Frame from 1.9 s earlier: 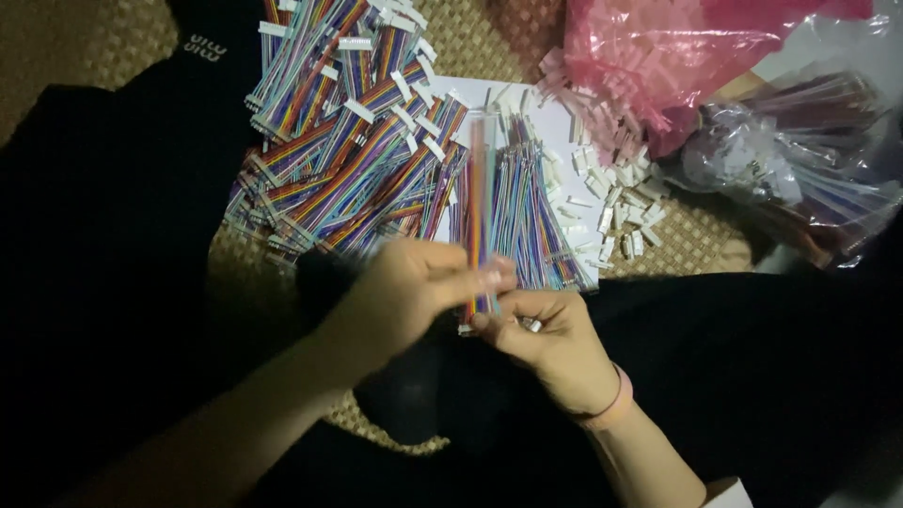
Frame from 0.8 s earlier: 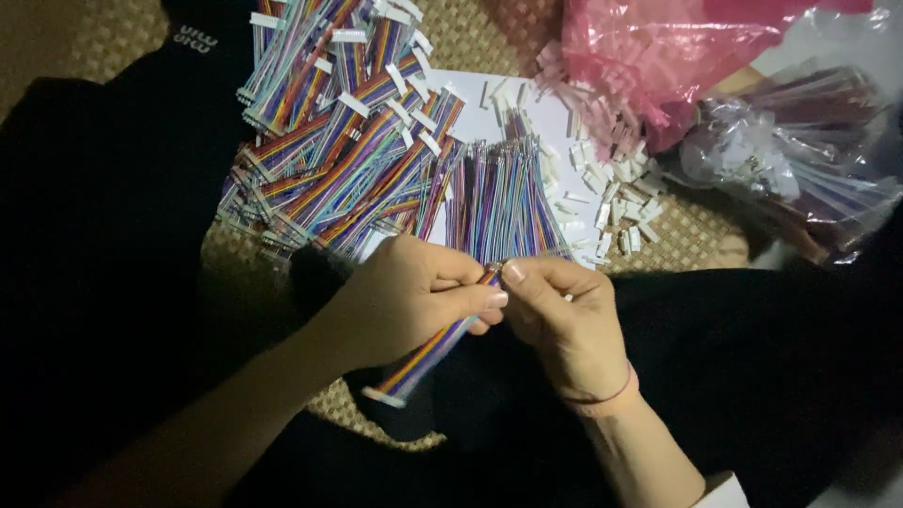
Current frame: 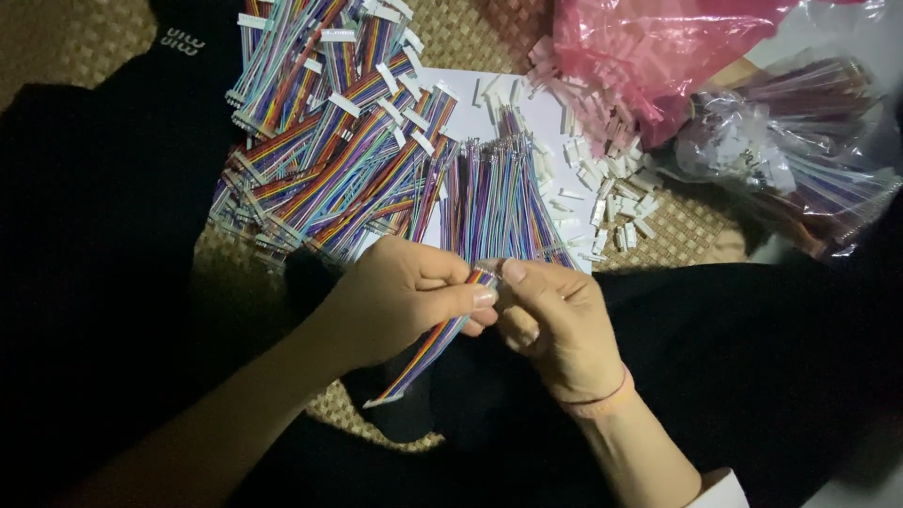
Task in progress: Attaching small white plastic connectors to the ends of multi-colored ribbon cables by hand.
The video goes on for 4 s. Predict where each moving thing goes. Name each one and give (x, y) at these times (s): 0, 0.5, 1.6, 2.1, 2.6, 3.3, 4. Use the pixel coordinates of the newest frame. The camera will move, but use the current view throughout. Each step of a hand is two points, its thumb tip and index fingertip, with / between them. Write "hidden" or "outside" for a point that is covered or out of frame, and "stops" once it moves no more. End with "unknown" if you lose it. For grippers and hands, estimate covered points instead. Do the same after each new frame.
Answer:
rainbow ribbon cable: (435, 343) (431, 347) (420, 310) (408, 330) (393, 344) (395, 339) (394, 337)
handful of white plastic connectors: hidden hidden (527, 321) (531, 341) (539, 343) (528, 317) (526, 315)
small white plastic connector: hidden hidden (518, 267) (480, 299) (488, 317) (480, 314) (474, 319)
left hand: (482, 302)/(442, 333) (484, 313)/(463, 337) (469, 288)/(470, 309) (461, 330)/(462, 344) (455, 339)/(451, 360) (452, 338)/(433, 359) (444, 337)/(432, 352)
right hand: (519, 270)/(486, 271) (511, 276)/(496, 283) (521, 286)/(503, 264) (496, 320)/(477, 299) (507, 319)/(486, 309) (495, 320)/(481, 309) (484, 324)/(476, 321)

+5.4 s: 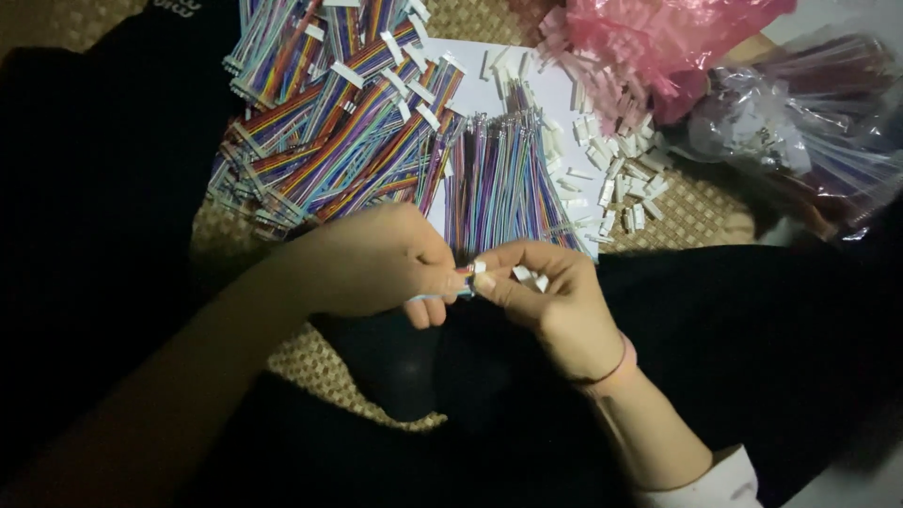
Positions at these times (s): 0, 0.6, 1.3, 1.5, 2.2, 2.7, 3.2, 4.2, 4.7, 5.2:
rainbow ribbon cable: (406, 296) (385, 252) (369, 279) (373, 274) (395, 241) (387, 236) (389, 230) (388, 254) (345, 136) (344, 135)
handful of white plastic connectors: (531, 278) (530, 217) (530, 216) (532, 215) (538, 204) (537, 214) (541, 209) (536, 218) (561, 224) (584, 229)
small white plastic connector: (478, 274) (472, 223) (473, 227) (475, 224) (481, 206) (484, 211) (487, 200) (477, 219) (381, 64) (355, 65)
left hand: (458, 285)/(440, 314) (445, 231)/(447, 243) (418, 228)/(434, 249) (425, 228)/(441, 244) (447, 232)/(444, 246) (448, 223)/(443, 250) (455, 215)/(445, 238) (431, 202)/(427, 238) (363, 83)/(371, 49) (457, 233)/(432, 238)
right hand: (487, 286)/(478, 276) (482, 229)/(475, 225) (491, 234)/(479, 221) (492, 233)/(482, 220) (503, 215)/(495, 200) (487, 220)/(491, 211) (492, 208)/(495, 197) (488, 220)/(485, 210) (584, 138)/(569, 137) (593, 144)/(570, 131)

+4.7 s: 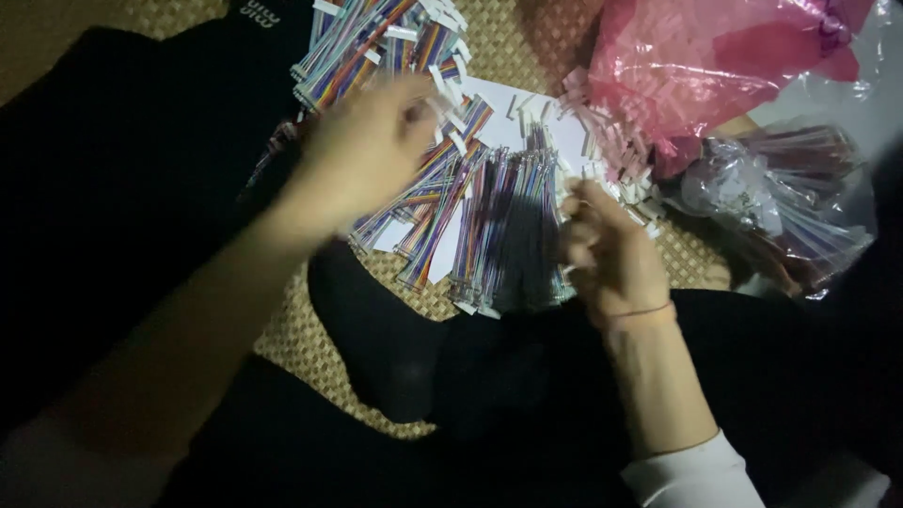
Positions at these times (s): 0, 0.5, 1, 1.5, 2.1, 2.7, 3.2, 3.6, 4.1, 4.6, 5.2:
rainbow ribbon cable: (440, 226) (440, 226) (444, 213) (497, 165) (548, 134) (465, 178) (444, 212) (456, 284) (451, 283) stops
handful of white plastic connectors: (570, 256) (587, 264) (569, 274) (547, 286) (545, 281) (542, 275) (539, 292) hidden hidden hidden (537, 287)
small white plastic connector: (443, 107) (421, 101) stops
left hand: (423, 120)/(430, 95) (467, 260)/(442, 263) (441, 239)/(426, 238) (501, 206)/(511, 214) (507, 233)/(502, 249) (473, 150)/(492, 169) (468, 147)/(489, 157) (520, 252)/(523, 260) (516, 247)/(516, 258) (516, 251)/(514, 261) (517, 253)/(515, 266)
right hand: (594, 188)/(580, 187) (601, 194)/(581, 182) (550, 200)/(521, 225) (510, 253)/(513, 274) (511, 245)/(509, 265) (484, 274)/(486, 282) (489, 305)/(462, 292) (536, 208)/(525, 238) (540, 210)/(543, 255) (534, 215)/(536, 260) (534, 211)/(544, 257)

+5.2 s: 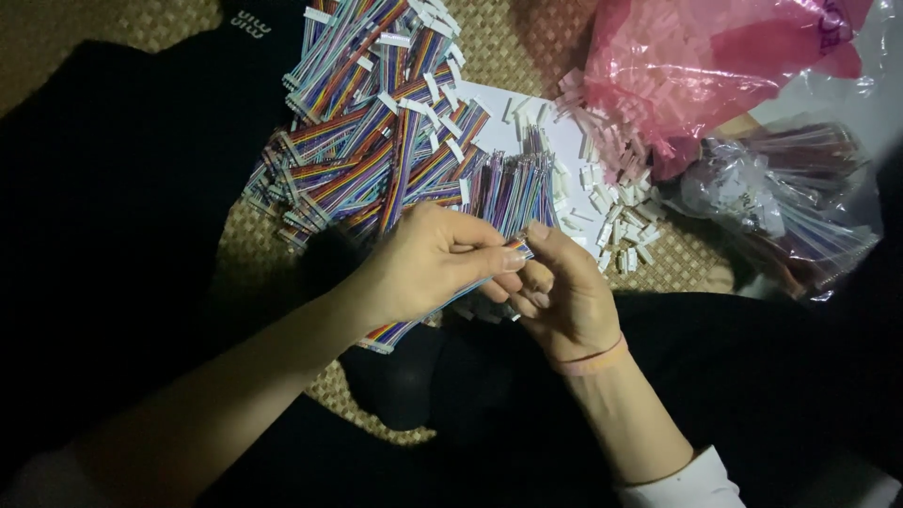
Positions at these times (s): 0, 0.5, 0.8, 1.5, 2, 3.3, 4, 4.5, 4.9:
rainbow ribbon cable: (443, 299) (439, 296) (427, 273) (438, 287) (437, 287) (422, 288) (429, 293) (423, 291) (406, 301)
handful of white plastic connectors: (539, 294) (535, 280) (533, 274) hidden hidden (526, 308) (548, 307) (552, 301) (556, 313)
left hand: (518, 260)/(517, 273) (506, 252)/(505, 270) (489, 233)/(490, 247) (502, 254)/(500, 266) (499, 259)/(499, 268) (492, 268)/(493, 276) (492, 293)/(494, 295) (488, 292)/(483, 302) (471, 303)/(465, 315)
right hand: (536, 216)/(547, 263) (537, 222)/(526, 259) (554, 217)/(515, 208) (530, 224)/(521, 250) (528, 221)/(522, 250) (508, 267)/(485, 259) (528, 276)/(506, 248) (517, 293)/(500, 275) (526, 295)/(506, 277)

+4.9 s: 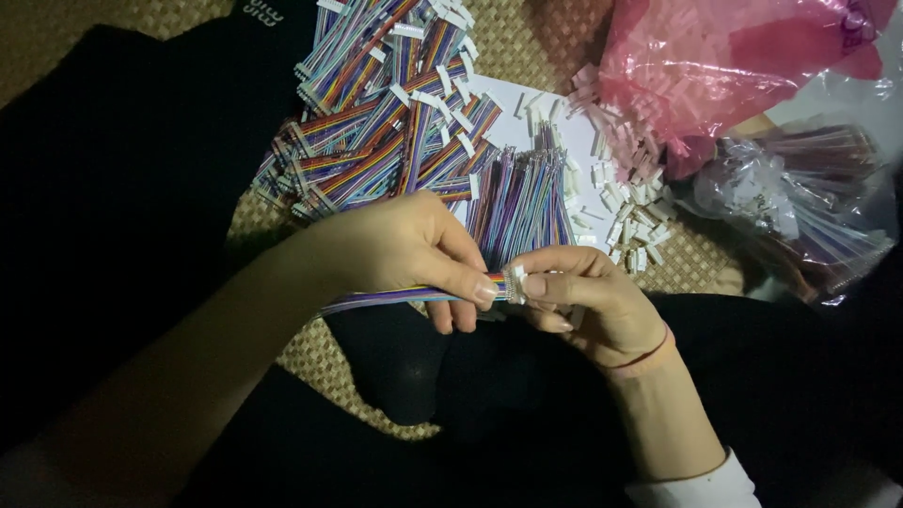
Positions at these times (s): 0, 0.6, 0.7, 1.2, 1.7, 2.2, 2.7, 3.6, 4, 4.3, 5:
rainbow ribbon cable: (416, 295) (416, 295) (411, 295) (413, 294) (412, 293) (415, 293) (419, 289) (439, 271) (405, 174) (378, 97) (378, 97)
rainbow ribbon cable: hidden hidden hidden hidden hidden hidden hidden hidden (437, 226) (448, 211) (512, 233)
handful of white plastic connectors: (567, 312) (567, 313) (566, 313) (556, 280) (557, 279) (553, 277) (557, 282) (555, 274) (584, 248) (606, 229) (568, 261)
small white plastic connector: (518, 281) (514, 279) (512, 279) (505, 278) (505, 283) (503, 276) (504, 272) (509, 256) (469, 146) (434, 51) (434, 51)
left hand: (484, 299)/(477, 312) (486, 297)/(475, 310) (481, 295)/(477, 309) (479, 297)/(471, 309) (478, 293)/(470, 304) (480, 291)/(469, 302) (480, 281)/(473, 291) (481, 257)/(458, 281) (419, 158)/(422, 74) (494, 259)/(463, 248) (526, 232)/(511, 260)
right hand: (538, 292)/(517, 274) (532, 288)/(514, 274) (529, 293)/(512, 277) (518, 283)/(509, 275) (517, 286)/(507, 278) (514, 280)/(506, 273) (501, 281)/(504, 268) (505, 260)/(508, 254) (627, 190)/(594, 192) (625, 187)/(595, 194) (520, 262)/(508, 298)

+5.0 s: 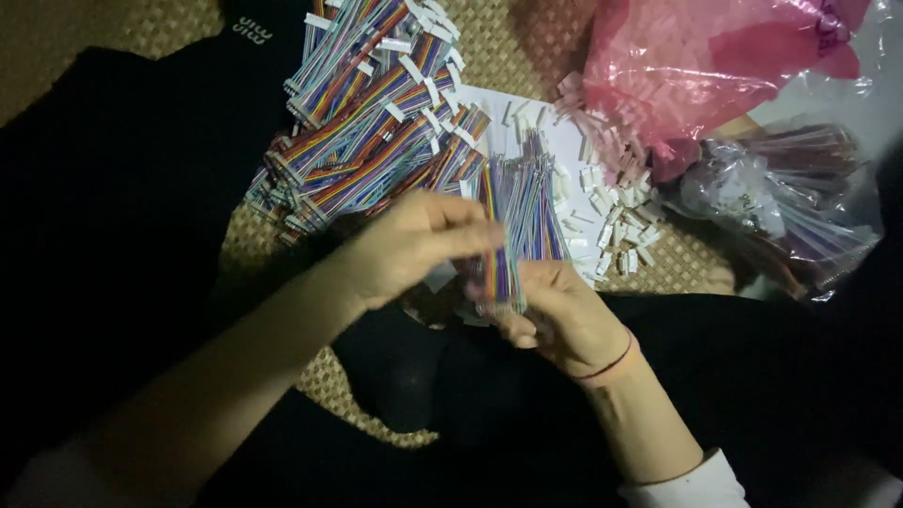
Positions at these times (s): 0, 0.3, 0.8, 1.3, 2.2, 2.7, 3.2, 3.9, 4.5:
rainbow ribbon cable: (497, 240) (520, 172) (446, 208) (436, 314) (436, 277) (417, 296) (422, 308) (404, 298) (402, 300)
handful of white plastic connectors: (556, 264) (540, 278) (511, 303) (518, 294) (530, 281) (533, 293) (534, 299) (536, 307) (542, 310)
small white plastic connector: hidden hidden hidden hidden hidden (496, 255) (497, 265) (499, 279) (499, 283)
left hand: (511, 238)/(498, 266) (503, 276)/(528, 252) (423, 109)/(440, 151) (509, 269)/(506, 291) (486, 242)/(498, 246) (480, 284)/(488, 295) (488, 308)/(489, 322) (472, 292)/(463, 314) (470, 298)/(459, 314)
right hand: (508, 267)/(499, 303) (504, 277)/(490, 281) (472, 308)/(457, 316) (536, 241)/(518, 244) (558, 239)/(520, 212) (520, 261)/(505, 246) (502, 268)/(493, 272) (520, 284)/(502, 274) (516, 283)/(502, 275)

